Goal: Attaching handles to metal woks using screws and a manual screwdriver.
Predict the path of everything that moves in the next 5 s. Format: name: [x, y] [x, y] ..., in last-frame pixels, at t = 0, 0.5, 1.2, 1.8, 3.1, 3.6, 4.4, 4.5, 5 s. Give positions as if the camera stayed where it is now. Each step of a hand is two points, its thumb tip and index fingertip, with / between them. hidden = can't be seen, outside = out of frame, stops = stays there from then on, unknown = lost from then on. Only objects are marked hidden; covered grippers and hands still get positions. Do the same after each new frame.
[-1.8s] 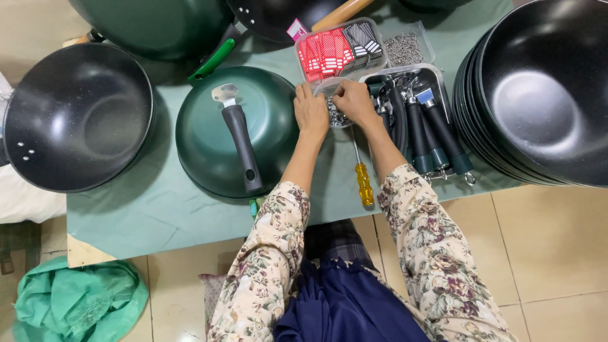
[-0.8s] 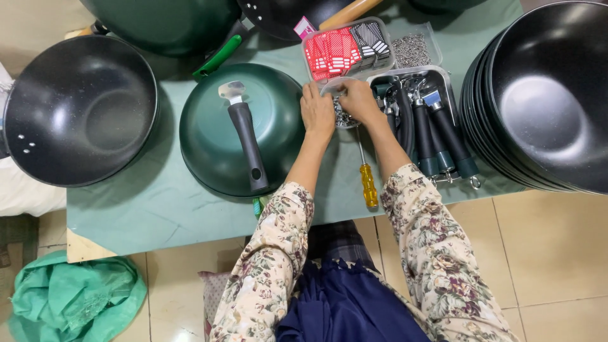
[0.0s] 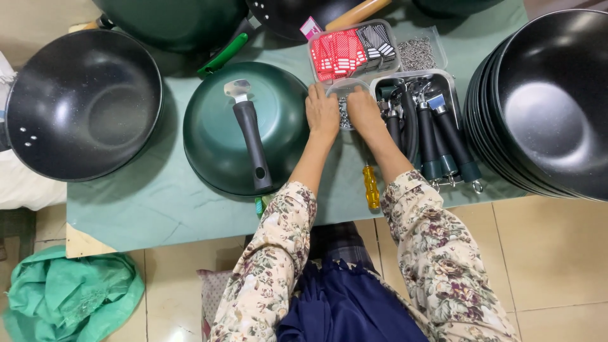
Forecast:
green metal wok: [248, 128] [248, 128] [248, 128] [248, 128] [248, 128] [248, 128] [242, 146] [241, 155] [249, 171]
black wok handle with metal bracket: [251, 137] [251, 137] [251, 137] [251, 137] [251, 137] [242, 146] [301, 195] [304, 217] [296, 280]
left hand: [332, 96]/[331, 100] [334, 101]/[336, 98] [277, 139]/[280, 120] [303, 125]/[313, 113] [286, 107]/[293, 96] [230, 206]/[240, 200] [231, 208]/[243, 205] [228, 214]/[240, 212] [248, 225]/[260, 237]
right hand: [356, 102]/[354, 102] [347, 101]/[351, 99] [314, 109]/[312, 100] [328, 100]/[326, 95] [308, 100]/[308, 100] [269, 166]/[267, 189] [309, 235]/[306, 213] [315, 256]/[313, 225] [318, 323]/[313, 282]

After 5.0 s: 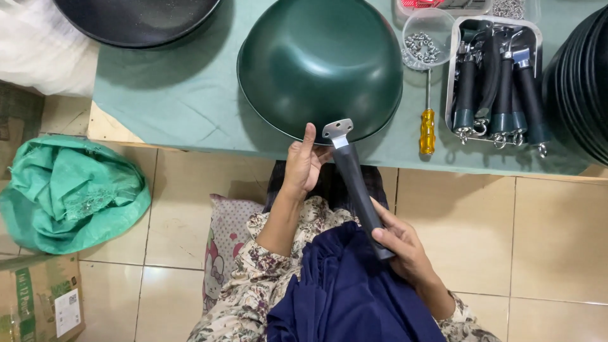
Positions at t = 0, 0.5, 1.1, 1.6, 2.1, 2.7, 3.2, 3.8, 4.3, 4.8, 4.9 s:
black wok handle with metal bracket: [355, 188] [349, 190] [343, 192] [343, 191] [343, 191] [339, 190] [338, 189] [335, 189] [331, 188] stops
left hand: [310, 126]/[317, 144] [323, 127]/[332, 139] [333, 136]/[330, 127] [332, 134]/[328, 125] [332, 133]/[327, 125] [330, 135]/[327, 128] [330, 133]/[325, 128] stops
right hand: [375, 231]/[367, 199] [362, 231]/[359, 196] [357, 234]/[353, 199] [356, 232]/[353, 196] [356, 232]/[352, 197] [351, 234]/[347, 197] [349, 234]/[346, 197] [345, 233]/[335, 202] [340, 233]/[327, 206] [336, 234]/[322, 208] [335, 234]/[322, 208]

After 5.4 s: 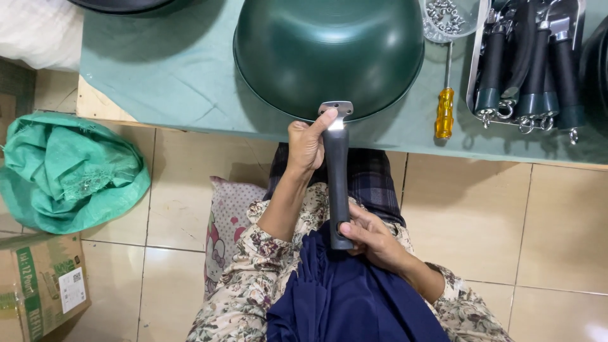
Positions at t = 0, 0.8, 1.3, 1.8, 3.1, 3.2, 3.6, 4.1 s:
green metal wok: [329, 47] [329, 36] [333, 17] [333, 7] [327, 8] stops
black wok handle with metal bracket: [337, 177] [335, 170] [342, 152] [343, 149] [336, 150] stops
small bunch of silver screws and nuts: hidden [390, 144] [391, 128] [382, 107] hidden hidden hidden hidden
left hand: [334, 116]/[329, 112] [334, 107]/[329, 103] [338, 89]/[334, 85] [339, 86]/[334, 83] [336, 77]/[328, 72] [336, 78]/[328, 72] [330, 74]/[320, 66] [330, 74]/[318, 66]
right hand: [342, 226]/[329, 196] [400, 149]/[395, 116] [394, 131]/[396, 105] [389, 106]/[382, 97] [346, 79]/[340, 71] stops

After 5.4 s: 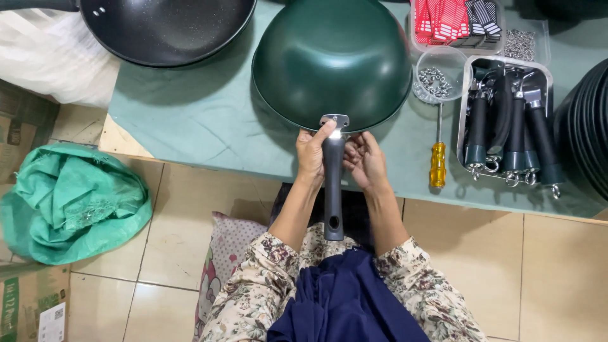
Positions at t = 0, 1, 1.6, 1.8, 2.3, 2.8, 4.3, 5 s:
green metal wok: [332, 63] [328, 72] stops
right hand: [364, 131]/[349, 133] [342, 133]/[341, 127] [338, 127]/[335, 124] [340, 130]/[339, 125] [344, 133]/[339, 122] [334, 130]/[332, 124] [334, 128]/[333, 123] [334, 133]/[339, 130]

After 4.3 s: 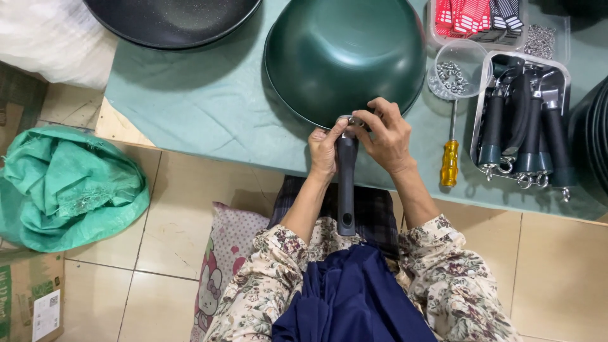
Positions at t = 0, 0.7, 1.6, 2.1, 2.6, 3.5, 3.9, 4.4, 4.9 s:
right hand: [354, 120]/[353, 114] [353, 125]/[358, 121] [376, 124]/[358, 126] [367, 119]/[354, 115] [355, 120]/[356, 115] [359, 119]/[354, 120] [360, 121]/[353, 120] [359, 119]/[352, 118] [353, 118]/[355, 120]

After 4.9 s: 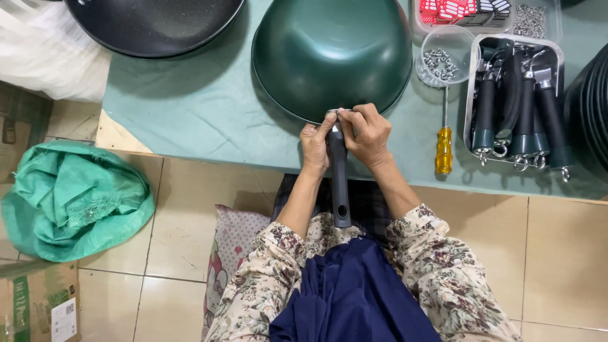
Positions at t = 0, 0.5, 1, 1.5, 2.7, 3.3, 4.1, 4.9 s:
black wok handle with metal bracket: [338, 169] [333, 166] [331, 170] [333, 143] stops
left hand: [335, 114]/[332, 111] [331, 114]/[326, 113] [332, 123]/[302, 117] [368, 105]/[376, 92] [439, 43]/[433, 43] [437, 44]/[433, 43] [416, 95]/[414, 89] [329, 139]/[328, 134]
right hand: [341, 113]/[343, 114] [340, 117]/[342, 118] [341, 121]/[343, 124] [399, 98]/[394, 96] [450, 59]/[439, 62] [449, 60]/[445, 67] [443, 89]/[448, 88] [373, 136]/[370, 134]

